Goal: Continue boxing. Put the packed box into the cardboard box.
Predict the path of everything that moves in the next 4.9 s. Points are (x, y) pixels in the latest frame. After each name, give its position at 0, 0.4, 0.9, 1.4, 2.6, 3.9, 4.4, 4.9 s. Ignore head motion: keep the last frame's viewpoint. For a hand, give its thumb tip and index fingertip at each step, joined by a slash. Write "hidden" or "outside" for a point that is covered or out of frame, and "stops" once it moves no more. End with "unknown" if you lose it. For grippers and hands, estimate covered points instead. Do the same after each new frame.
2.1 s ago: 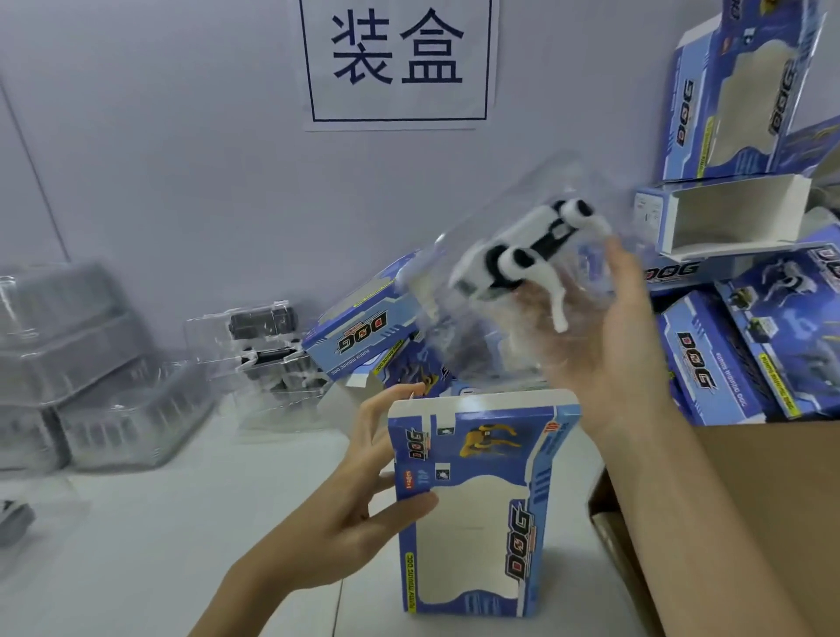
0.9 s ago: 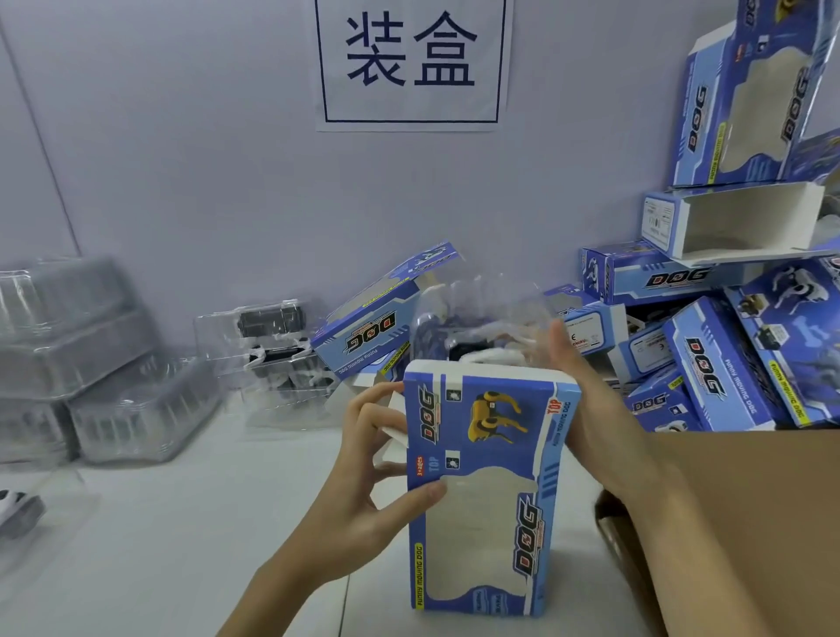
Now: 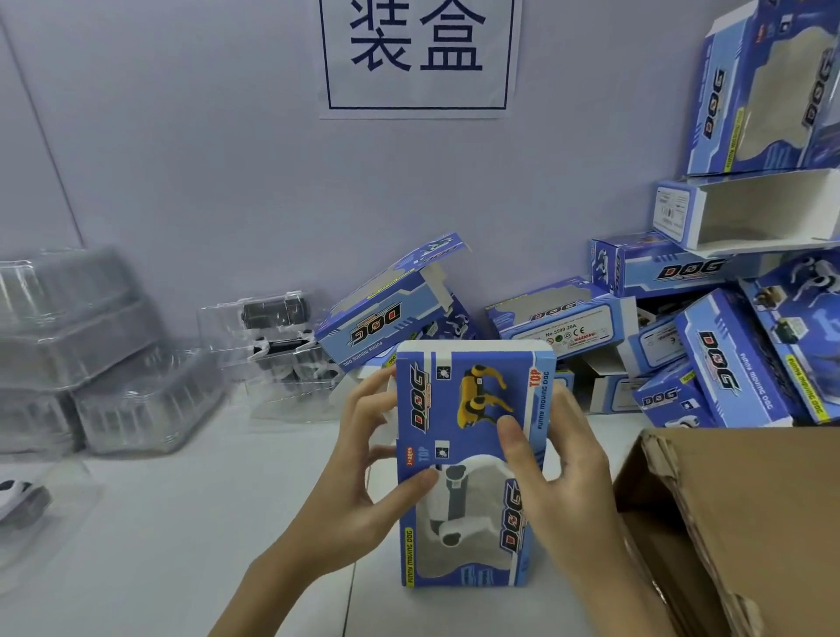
blue DOG box with yellow dog on flap: (470, 466) (468, 467) (429, 454) (450, 485) (459, 486) stops
toy robot dog in clear tray: (466, 493) (467, 501) (428, 400) (444, 406) (454, 425) hidden hidden hidden
left hand: (439, 465)/(416, 392) (464, 471)/(454, 415) (363, 416)/(404, 378) (414, 430)/(365, 358) (427, 450)/(409, 379) (427, 426)/(394, 393) (427, 428)/(421, 408) (433, 431)/(427, 419)
right hand: (510, 412)/(509, 381) (516, 409)/(516, 369) (393, 488)/(488, 383) (499, 458)/(504, 384) (511, 416)/(495, 417) (516, 409)/(526, 378) (514, 414)/(486, 399) (514, 417)/(491, 394)

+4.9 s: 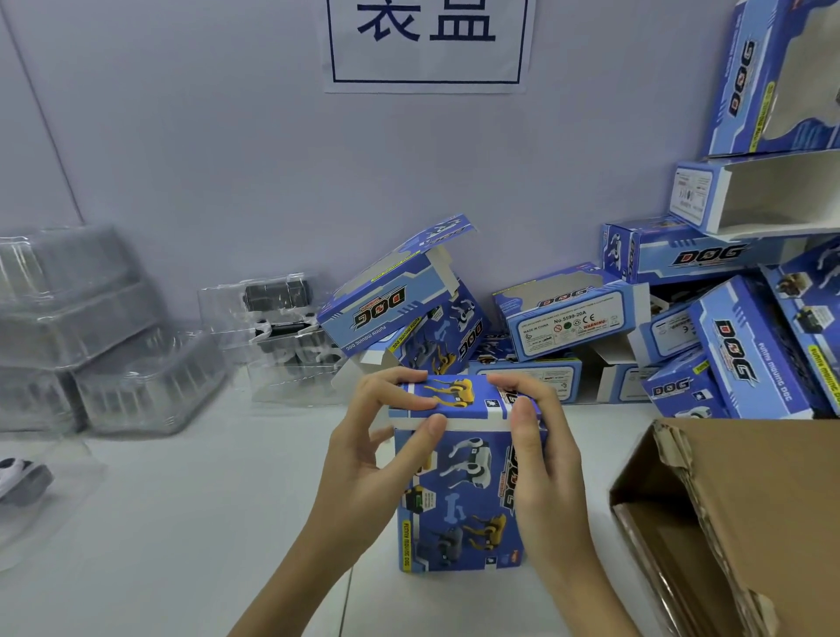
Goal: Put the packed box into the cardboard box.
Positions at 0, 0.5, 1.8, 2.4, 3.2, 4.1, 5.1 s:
blue DOG box with yellow dog on flap: (462, 477) (461, 475) (450, 470) (422, 449) (441, 427) (511, 326) hidden
toy robot dog in clear tray: hidden hidden hidden (432, 411) (444, 411) (514, 316) hidden
left hand: (436, 417)/(430, 404) (453, 418)/(438, 412) (438, 429)/(422, 416) (513, 508)/(498, 439) (366, 423)/(355, 345) (270, 361)/(335, 371) (346, 382)/(387, 400)
right hand: (521, 404)/(498, 380) (528, 397)/(519, 362) (511, 396)/(501, 371) (500, 395)/(473, 428) (506, 435)/(530, 349) (562, 390)/(585, 344) (494, 428)/(477, 424)

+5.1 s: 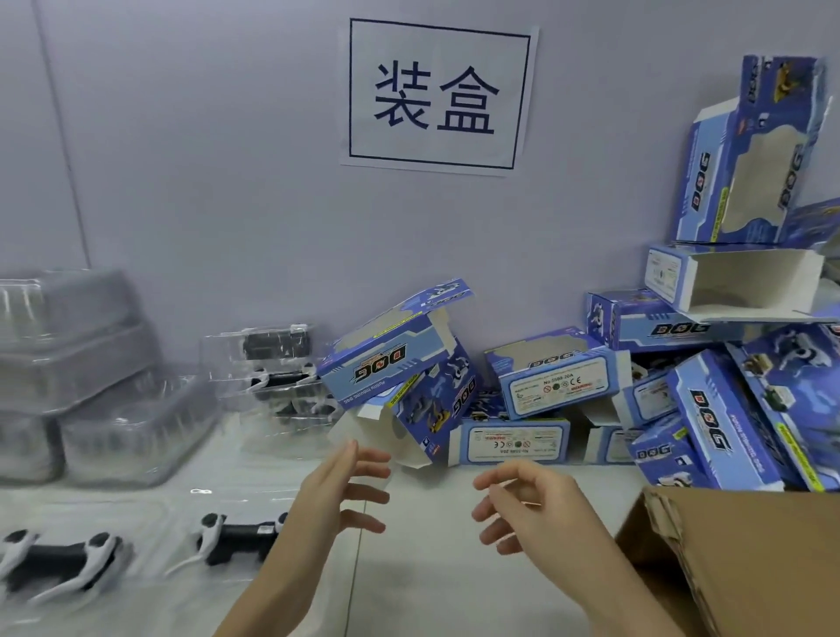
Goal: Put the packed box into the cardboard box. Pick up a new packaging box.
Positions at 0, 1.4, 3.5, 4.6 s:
blue DOG box with white dog on flap: (388, 357) (491, 467) (473, 503) (449, 491)
toy robot dog in clear tray: (243, 540) (243, 540) (243, 540) (289, 526)
left hand: (352, 440)/(389, 459) (404, 463)/(393, 428) (448, 514)/(430, 438) (330, 599)/(343, 466)
right hand: (493, 491)/(478, 486) (550, 437)/(557, 411) (497, 495)/(513, 439) (459, 548)/(492, 483)

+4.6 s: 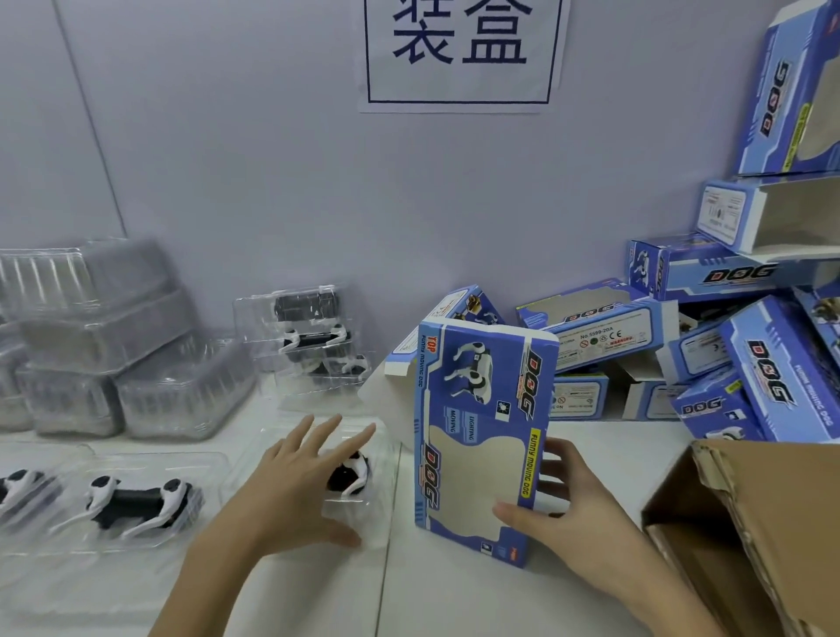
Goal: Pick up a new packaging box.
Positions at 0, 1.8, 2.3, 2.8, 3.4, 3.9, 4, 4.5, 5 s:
blue DOG box with white dog on flap: (482, 444) (498, 468) (498, 468) (498, 468) (505, 447) (508, 449) stops
toy robot dog in clear tray: (325, 475) hidden hidden (532, 297) (646, 243) (549, 276) (547, 281) (564, 284) (548, 307)

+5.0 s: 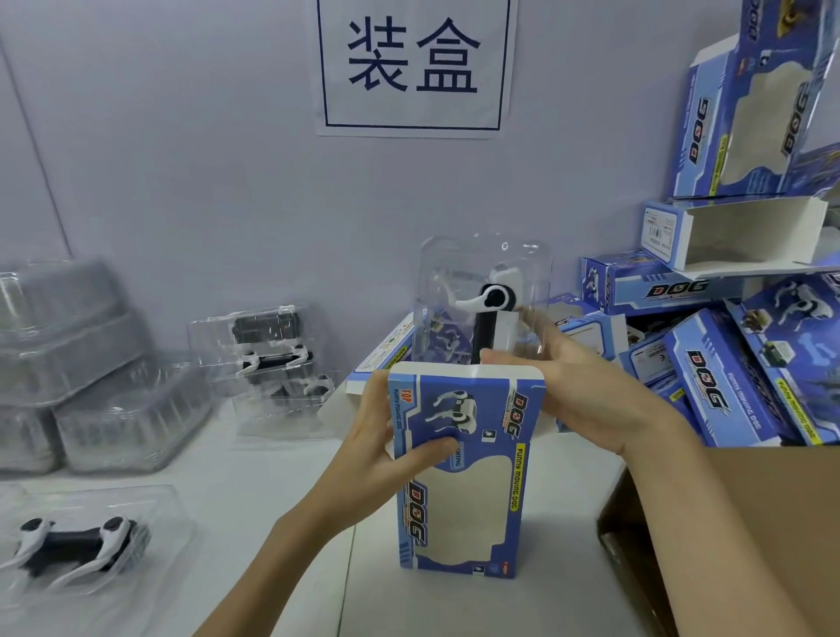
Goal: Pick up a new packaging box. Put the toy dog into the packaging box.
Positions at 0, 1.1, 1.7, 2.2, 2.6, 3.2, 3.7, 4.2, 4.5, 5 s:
blue DOG box with white dog on flap: (463, 470) (460, 464) (458, 462) (459, 463) (448, 455) (441, 460) (449, 482) (452, 491) stops
toy robot dog in clear tray: (488, 328) (477, 349) (459, 485) (458, 500) (452, 495) (430, 400) (445, 424) (452, 434) (457, 432) hidden
left hand: (446, 433)/(421, 376) (442, 432)/(415, 387) (440, 430)/(410, 382) (445, 434)/(428, 382) (434, 431)/(432, 388) (451, 452)/(424, 381) (418, 434)/(382, 382) (420, 430)/(428, 431) (416, 416)/(391, 396) (411, 413)/(417, 406)
right hand: (494, 356)/(495, 311) (496, 424)/(520, 399) (495, 414)/(522, 373) (490, 424)/(495, 384) (483, 429)/(496, 393) (442, 432)/(489, 360) (485, 455)/(508, 361) (500, 425)/(486, 428) (505, 424)/(521, 406) (503, 431)/(493, 405)

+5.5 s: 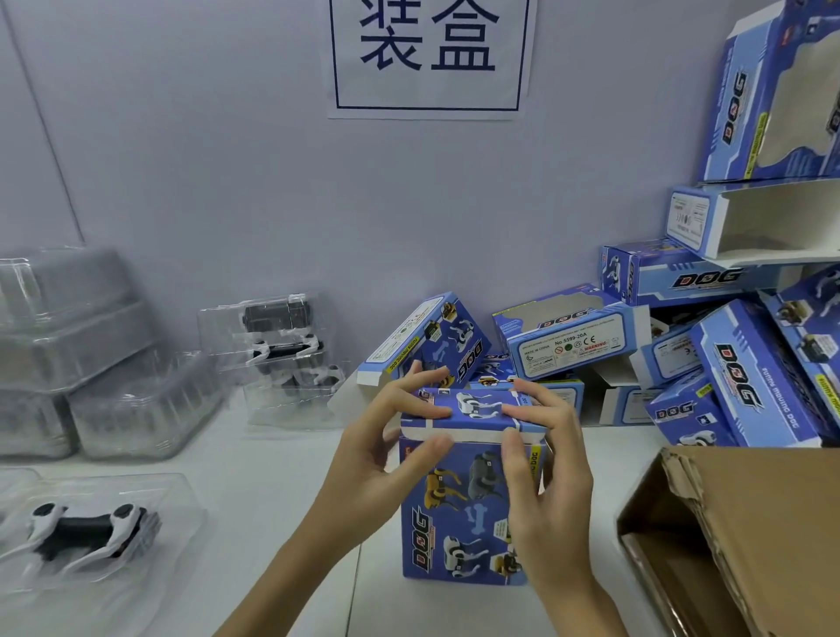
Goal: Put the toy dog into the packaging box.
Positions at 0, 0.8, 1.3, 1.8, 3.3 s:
left hand: (443, 419)/(446, 407) (449, 423)/(441, 410) (450, 436)/(449, 410) (451, 426)/(422, 387) (455, 446)/(430, 414)

